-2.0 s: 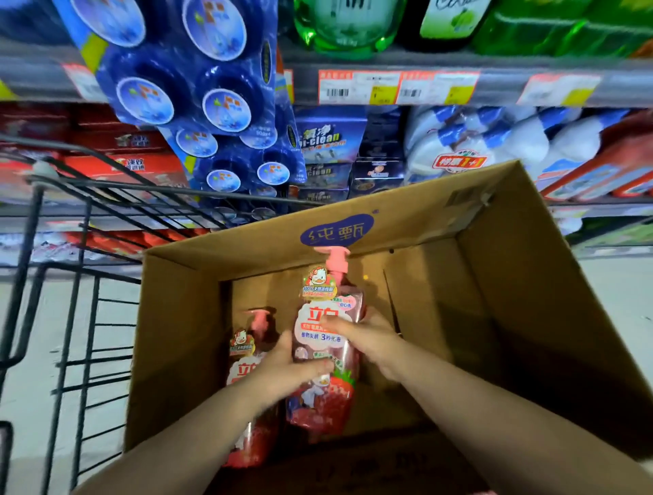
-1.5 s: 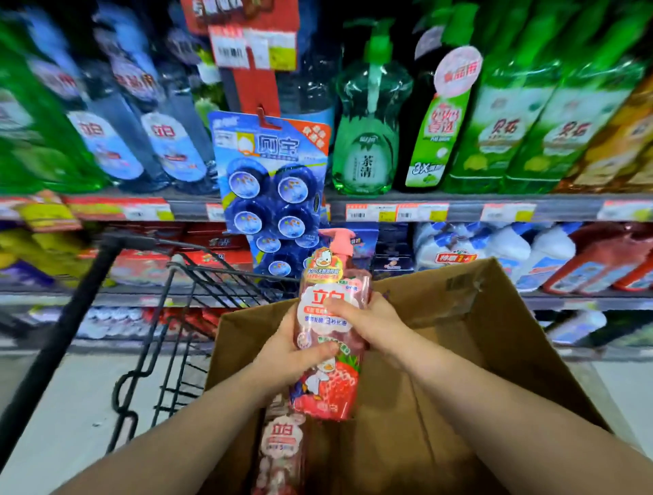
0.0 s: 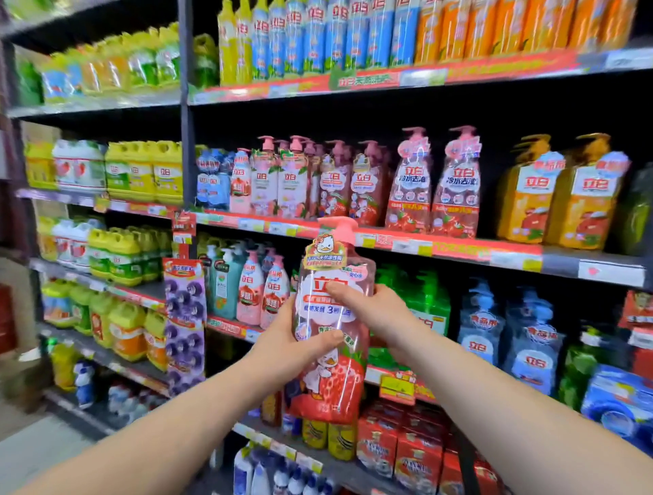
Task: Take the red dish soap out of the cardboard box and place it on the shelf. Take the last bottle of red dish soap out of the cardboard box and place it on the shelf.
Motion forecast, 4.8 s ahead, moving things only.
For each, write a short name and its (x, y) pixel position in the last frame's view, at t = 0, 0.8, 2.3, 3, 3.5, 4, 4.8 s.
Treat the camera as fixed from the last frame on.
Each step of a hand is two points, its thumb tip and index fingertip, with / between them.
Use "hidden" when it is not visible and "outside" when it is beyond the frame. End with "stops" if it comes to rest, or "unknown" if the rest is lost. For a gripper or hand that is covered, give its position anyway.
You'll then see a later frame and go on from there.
red dish soap pump bottle: (333, 327) (329, 181) stops
left hand: (339, 334)/(323, 301) (330, 188)/(323, 170) (323, 202)/(314, 165) (342, 216)/(347, 202) (416, 333)/(426, 315) outside outside
right hand: (324, 286)/(331, 290) (320, 162)/(332, 160) (321, 201)/(338, 193) (352, 223)/(367, 207) (437, 346)/(474, 331) unknown

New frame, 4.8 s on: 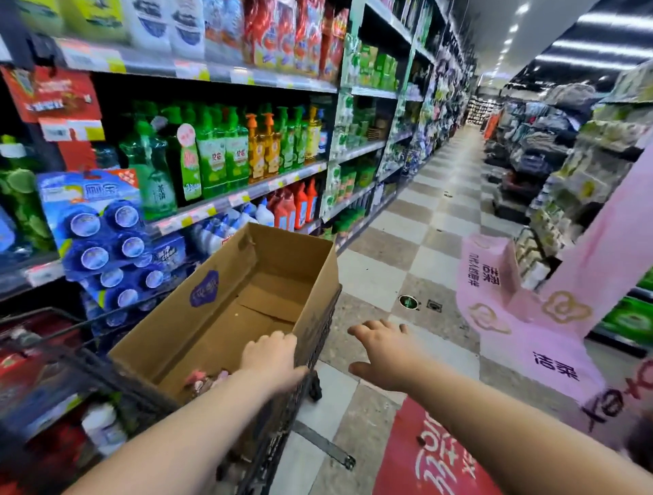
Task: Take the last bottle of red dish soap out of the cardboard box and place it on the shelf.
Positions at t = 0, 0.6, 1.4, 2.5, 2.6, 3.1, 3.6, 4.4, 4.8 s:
red dish soap pump bottle: (212, 386) (212, 386) (232, 401) (218, 334) (214, 324) (163, 284) outside hidden hidden
left hand: (311, 366)/(293, 344) (231, 348)/(210, 348) (232, 386)/(211, 417) (225, 326)/(199, 333) (221, 315)/(194, 321) (174, 275)/(140, 274) outside unknown
right hand: (346, 362)/(348, 324) (262, 331)/(255, 317) (223, 384)/(228, 381) (204, 322)/(210, 315) (200, 312)/(204, 307) (147, 263)/(154, 260) outside unknown

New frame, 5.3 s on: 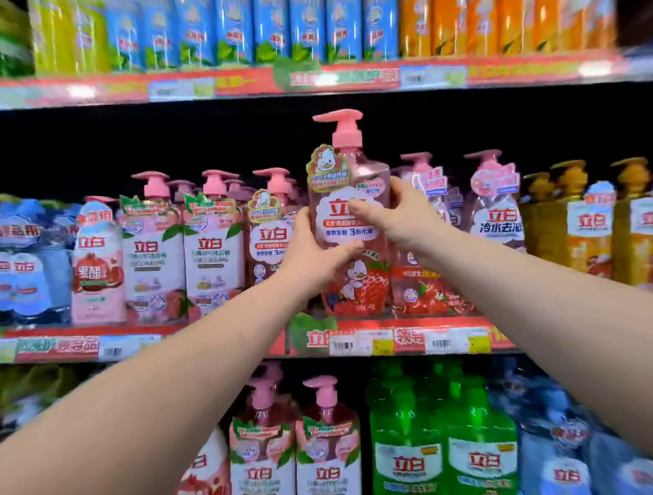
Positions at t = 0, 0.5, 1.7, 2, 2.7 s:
red dish soap pump bottle: (350, 225) (349, 243) (342, 252) stops
left hand: (364, 244)/(322, 213) (345, 249)/(320, 217) (317, 294)/(307, 239) (304, 277)/(275, 223) (305, 284)/(285, 232)
right hand: (345, 208)/(361, 190) (345, 221)/(358, 209) (330, 280)/(361, 236) stops

